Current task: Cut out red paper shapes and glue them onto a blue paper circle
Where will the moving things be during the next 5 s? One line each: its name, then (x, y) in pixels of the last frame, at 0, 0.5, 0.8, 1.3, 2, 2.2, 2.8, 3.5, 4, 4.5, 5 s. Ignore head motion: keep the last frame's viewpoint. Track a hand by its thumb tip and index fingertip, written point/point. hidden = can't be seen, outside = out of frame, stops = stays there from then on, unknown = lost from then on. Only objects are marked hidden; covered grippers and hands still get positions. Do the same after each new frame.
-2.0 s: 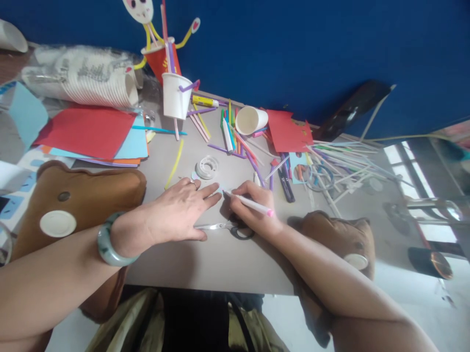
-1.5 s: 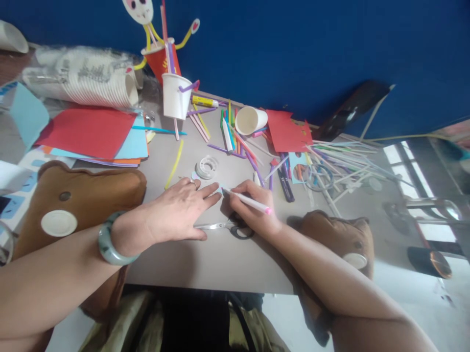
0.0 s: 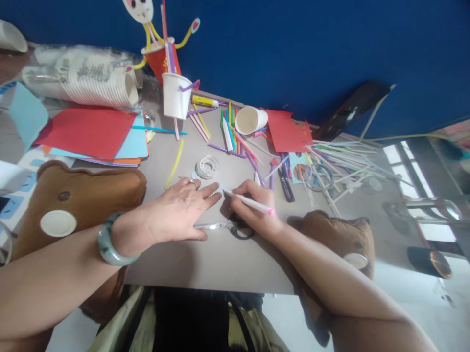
white marker with pink end: (249, 201) (248, 200) (247, 201) (249, 201) (248, 202) (249, 201) (248, 201) (248, 202) (250, 201) (269, 192) (259, 193)
left hand: (206, 230)/(219, 197) (206, 230)/(220, 198) (207, 230)/(221, 197) (206, 231)/(219, 198) (206, 231)/(219, 198) (206, 231)/(220, 198) (206, 231)/(219, 198) (206, 230)/(219, 196) (206, 230)/(218, 199) (201, 229)/(212, 194) (188, 221)/(201, 187)
right hand: (234, 197)/(237, 200) (233, 195)/(235, 197) (232, 195)/(233, 196) (234, 196)/(236, 198) (234, 198)/(236, 200) (233, 197)/(235, 199) (233, 196)/(236, 198) (233, 198)/(235, 200) (235, 195)/(238, 196) (258, 174)/(251, 169) (243, 179)/(241, 181)

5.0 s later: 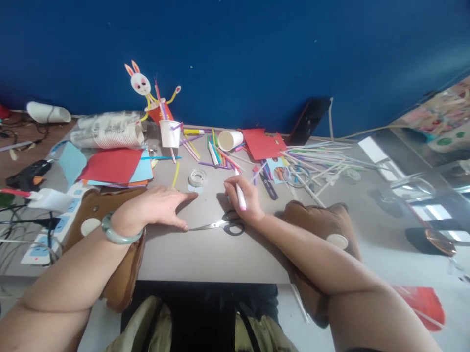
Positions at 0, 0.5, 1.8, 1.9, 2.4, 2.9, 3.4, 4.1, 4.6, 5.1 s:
white marker with pink end: (240, 194) (239, 193) (211, 166) (210, 167) (217, 170) (252, 200) (246, 198) (250, 201) (247, 194) (244, 230)
black-handled scissors: (221, 224) (221, 224) (221, 224) (221, 224) (221, 224) (221, 224) (219, 224) (192, 222) (195, 227) (191, 232)
left hand: (187, 223)/(196, 196) (187, 225)/(194, 194) (192, 227)/(189, 201) (192, 225)/(188, 200) (199, 210)/(189, 196) (207, 207)/(200, 203) (208, 222)/(203, 218) (184, 207)/(187, 211) (204, 207)/(201, 209) (226, 217)/(230, 210)
right hand: (226, 184)/(225, 187) (226, 184)/(225, 186) (204, 179)/(205, 165) (204, 180)/(204, 167) (210, 179)/(208, 165) (253, 204)/(241, 193) (240, 203)/(237, 195) (243, 203)/(239, 195) (246, 195)/(240, 180) (230, 231)/(229, 202)

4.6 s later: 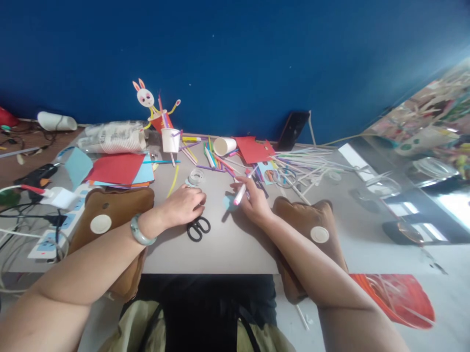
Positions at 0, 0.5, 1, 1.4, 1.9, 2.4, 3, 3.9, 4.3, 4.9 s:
white marker with pink end: (241, 193) (238, 220) (238, 224) (239, 222) (239, 211) (227, 203) (224, 197) (220, 193) (222, 197) (220, 197)
left hand: (202, 205)/(199, 207) (222, 211)/(226, 206) (230, 211)/(233, 212) (232, 205)/(232, 212) (228, 200)/(219, 208) (221, 195)/(212, 186) (231, 205)/(220, 206) (225, 202)/(214, 203) (225, 209)/(214, 206) (223, 210)/(212, 208)
right hand: (240, 193)/(234, 179) (226, 223)/(224, 195) (231, 238)/(234, 194) (229, 235)/(235, 193) (230, 200)/(230, 184) (234, 201)/(231, 178) (229, 205)/(224, 183) (222, 202)/(225, 194) (223, 202)/(225, 204) (225, 202)/(225, 207)

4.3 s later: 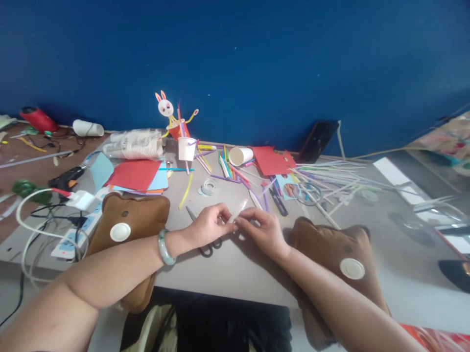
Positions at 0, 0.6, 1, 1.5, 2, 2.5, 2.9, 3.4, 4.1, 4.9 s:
white marker with pink end: (236, 212) (234, 212) (235, 211) (231, 205) (222, 195) (239, 215) (272, 199) (284, 200) (281, 201) (276, 205)
left hand: (239, 225)/(227, 221) (237, 227)/(225, 223) (236, 227)/(226, 223) (240, 214)/(227, 214) (230, 197)/(224, 204) (233, 228)/(233, 226) (233, 226)/(235, 230) (247, 253)/(248, 224) (239, 255)/(240, 221) (238, 259)/(233, 222)
right hand: (238, 218)/(239, 220) (239, 218)/(239, 224) (239, 221)/(239, 226) (260, 215)/(251, 220) (229, 253)/(219, 250) (245, 221)/(234, 211) (264, 195)/(271, 193) (270, 191)/(272, 197) (267, 193)/(269, 200) (261, 197)/(265, 203)

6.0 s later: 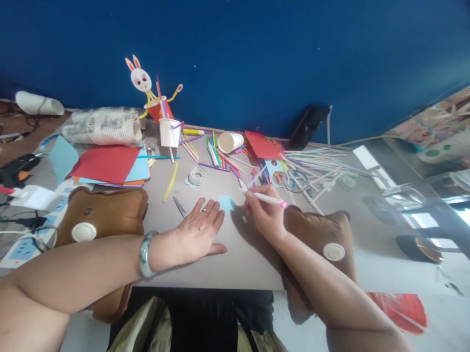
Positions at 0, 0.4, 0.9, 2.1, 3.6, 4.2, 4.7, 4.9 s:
white marker with pink end: (263, 198) (256, 204) (250, 206) (257, 197) stops
right hand: (247, 191)/(252, 195) (242, 197)/(245, 197) (238, 201)/(240, 200) (245, 195)/(244, 193) (244, 197)/(242, 196) stops

